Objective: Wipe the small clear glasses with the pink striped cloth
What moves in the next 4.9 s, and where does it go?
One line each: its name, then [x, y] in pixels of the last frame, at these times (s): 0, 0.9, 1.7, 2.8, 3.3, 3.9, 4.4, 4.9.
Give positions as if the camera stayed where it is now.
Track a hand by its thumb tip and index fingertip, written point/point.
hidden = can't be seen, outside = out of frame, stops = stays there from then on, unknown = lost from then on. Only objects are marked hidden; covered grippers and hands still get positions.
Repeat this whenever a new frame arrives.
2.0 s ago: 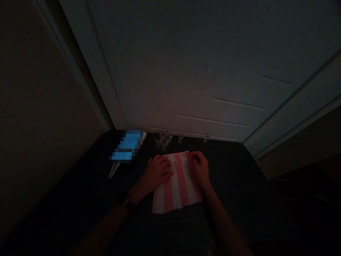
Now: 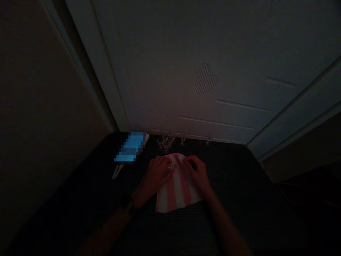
small clear glass: [173, 167] [174, 168] [174, 167] [174, 165] [173, 167] [174, 165] [168, 160] [173, 165]
left hand: [172, 171]/[172, 166] [172, 174]/[178, 168] [171, 170]/[175, 165] [172, 169]/[175, 164] [170, 170]/[175, 164] [173, 170]/[176, 159] [169, 164]/[165, 151] [172, 169]/[177, 161]
right hand: [187, 164]/[184, 164] [183, 166]/[183, 167] [183, 167]/[181, 162] [183, 166]/[180, 165] [182, 168]/[180, 168] [182, 169]/[180, 169] [187, 164]/[185, 164] [177, 171]/[176, 168]

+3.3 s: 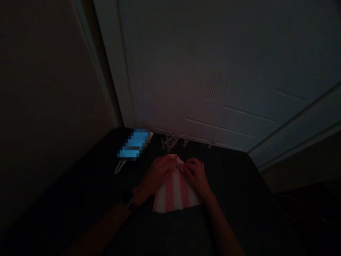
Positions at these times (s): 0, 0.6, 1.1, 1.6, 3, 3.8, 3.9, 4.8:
small clear glass: [176, 166] [177, 164] [171, 159] [176, 165] [177, 162] [179, 163] stops
left hand: [173, 169]/[178, 164] [176, 169]/[179, 159] [172, 163]/[169, 149] [174, 168]/[180, 161] [177, 171]/[177, 161] [175, 172]/[178, 162] [174, 172]/[177, 167] [174, 168]/[179, 163]
right hand: [184, 168]/[182, 168] [184, 170]/[182, 169] [190, 165]/[187, 165] [180, 170]/[178, 167] [189, 162]/[187, 164] stops

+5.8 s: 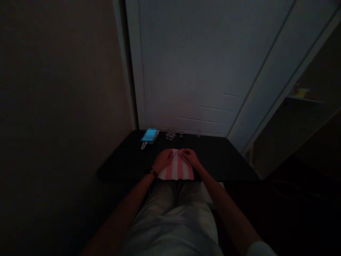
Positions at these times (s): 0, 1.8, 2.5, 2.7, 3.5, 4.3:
pink and white striped cloth: [176, 166] [174, 171] [177, 172] [176, 172] [173, 173] [175, 171]
small clear glass: [175, 154] [173, 160] [176, 161] [176, 162] hidden [174, 160]
left hand: [173, 156]/[173, 156] [172, 161]/[171, 161] [175, 160]/[175, 158] [174, 163]/[176, 161] [173, 162]/[173, 160] [171, 160]/[171, 158]
right hand: [181, 152]/[182, 153] [181, 157]/[180, 157] [190, 154]/[185, 156] [184, 155]/[180, 157] [180, 160]/[178, 160] [188, 157]/[186, 157]

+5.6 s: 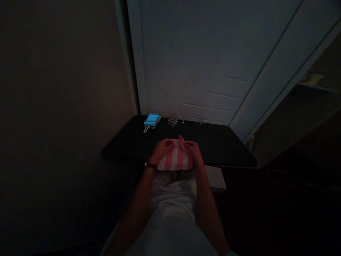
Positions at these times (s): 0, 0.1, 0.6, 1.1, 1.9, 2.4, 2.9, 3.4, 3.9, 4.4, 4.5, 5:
right hand: [185, 145]/[182, 144] [186, 145]/[183, 144] [183, 145]/[180, 144] [188, 144]/[185, 144] [185, 143]/[184, 143] [187, 142]/[185, 141] [187, 144]/[185, 144] [195, 143]/[194, 141] [189, 150]/[188, 148] [185, 145]/[184, 145] [182, 145]/[181, 146] [186, 144]/[185, 145]

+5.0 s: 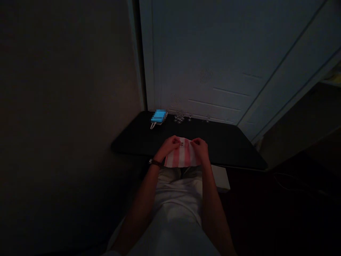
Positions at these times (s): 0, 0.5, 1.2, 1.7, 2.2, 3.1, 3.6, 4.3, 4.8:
right hand: [192, 143]/[191, 143] [190, 145]/[188, 145] [187, 148]/[186, 147] [187, 147]/[186, 146] [191, 145]/[190, 144] [188, 146]/[187, 145] stops

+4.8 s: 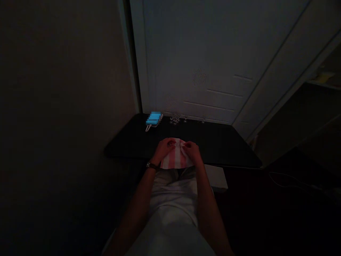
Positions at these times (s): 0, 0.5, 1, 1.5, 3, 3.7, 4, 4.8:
right hand: [185, 147]/[183, 147] [184, 146]/[183, 145] [185, 147]/[184, 146] [187, 146]/[185, 145] [187, 148]/[186, 147] [193, 140]/[191, 139] [180, 142]/[178, 139] [181, 145]/[178, 142]

